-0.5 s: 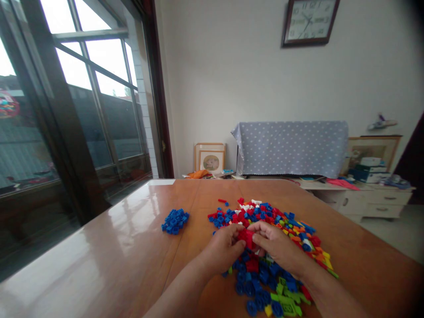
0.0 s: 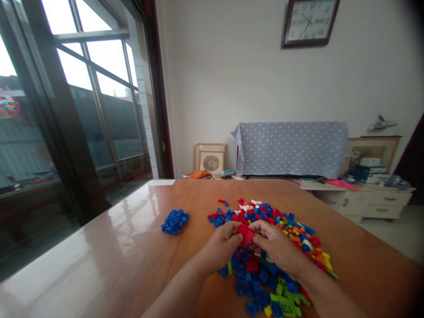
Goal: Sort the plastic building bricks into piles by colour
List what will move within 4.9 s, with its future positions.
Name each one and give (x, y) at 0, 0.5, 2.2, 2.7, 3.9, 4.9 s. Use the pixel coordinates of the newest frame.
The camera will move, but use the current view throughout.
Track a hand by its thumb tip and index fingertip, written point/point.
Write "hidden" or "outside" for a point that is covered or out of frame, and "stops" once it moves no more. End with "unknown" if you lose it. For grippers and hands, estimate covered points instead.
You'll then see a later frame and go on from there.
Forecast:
red brick: (243, 231) (243, 233) (244, 241) (243, 238) (217, 219) (181, 239)
red brick: (248, 238) (249, 237) (248, 237) (245, 232) (219, 217) (187, 236)
left hand: (245, 238)/(248, 232) (253, 243)/(250, 237) (250, 255)/(246, 242) (247, 251)/(242, 239) (218, 226)/(219, 221) (183, 245)/(185, 240)
right hand: (249, 234)/(249, 235) (250, 235)/(248, 233) (251, 232)/(251, 233) (254, 228)/(249, 228) (264, 235)/(258, 224) (263, 230)/(259, 222)

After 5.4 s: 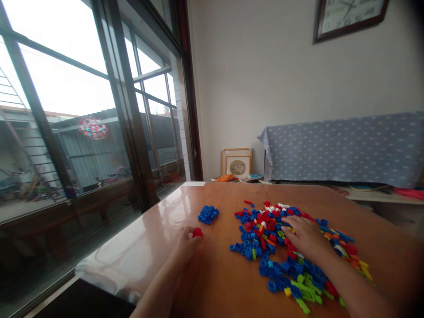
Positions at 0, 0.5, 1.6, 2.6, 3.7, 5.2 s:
small pile of blue bricks: (208, 215) (208, 215) (208, 215) (208, 214) (215, 210) (216, 204)
left hand: (197, 238)/(197, 235) (193, 234)/(193, 233) (192, 226)/(193, 226) (206, 217)/(198, 202) (217, 215)/(219, 204) (203, 224)/(200, 219)

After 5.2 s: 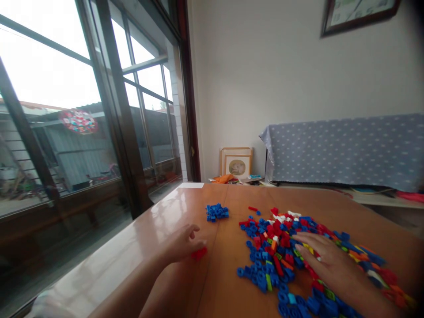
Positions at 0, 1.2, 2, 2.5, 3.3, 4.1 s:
red brick: (195, 254) (206, 232) stops
red brick: (201, 253) (215, 234) stops
left hand: (203, 242)/(199, 233) (206, 235)/(208, 226) (265, 248)/(261, 234) (285, 266)/(284, 253) (259, 255)/(257, 253) (263, 258)/(256, 257)
right hand: (299, 248)/(292, 239) (307, 241)/(299, 234) (308, 245)/(304, 238) (299, 258)/(296, 254) (308, 235)/(302, 227) (239, 216)/(243, 209)

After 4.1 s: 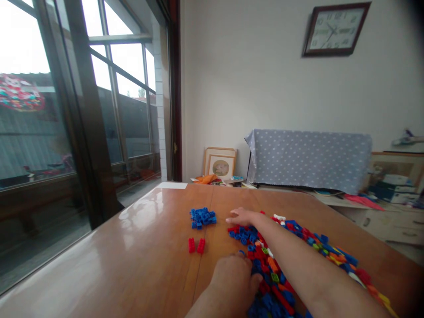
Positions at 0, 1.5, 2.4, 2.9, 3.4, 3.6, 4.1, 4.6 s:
large pile of mixed-colour bricks: (285, 269) (285, 277) (302, 287) (300, 284) (295, 285) (293, 286) (301, 287) (300, 284)
left hand: (262, 275)/(252, 273) (290, 310)/(294, 284) outside/(282, 269) outside/(277, 265) outside/(288, 275) outside/(288, 273) outside/(288, 271) outside/(276, 260)
right hand: (229, 223)/(232, 214) (255, 221)/(256, 215) (283, 255)/(281, 256) (293, 224)/(291, 225) unknown

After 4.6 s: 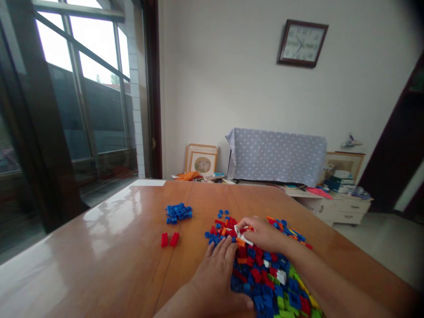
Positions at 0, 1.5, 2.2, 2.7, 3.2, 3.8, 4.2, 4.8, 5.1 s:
right hand: (245, 234)/(240, 231) (257, 228)/(253, 231) (272, 223)/(271, 224) (259, 229)/(252, 228) (316, 240)/(312, 235) (276, 248)/(275, 232) (265, 265)/(258, 239) outside/(260, 270) (261, 275)/(254, 250)

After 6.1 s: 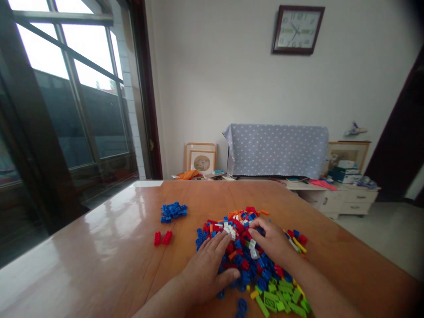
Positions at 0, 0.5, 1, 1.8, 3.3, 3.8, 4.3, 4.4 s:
right hand: (254, 229)/(252, 231) (256, 229)/(251, 222) (257, 236)/(252, 237) (258, 237)/(250, 236) (294, 222)/(296, 228) (279, 224)/(287, 236) (272, 226)/(273, 232) (269, 225)/(268, 230)

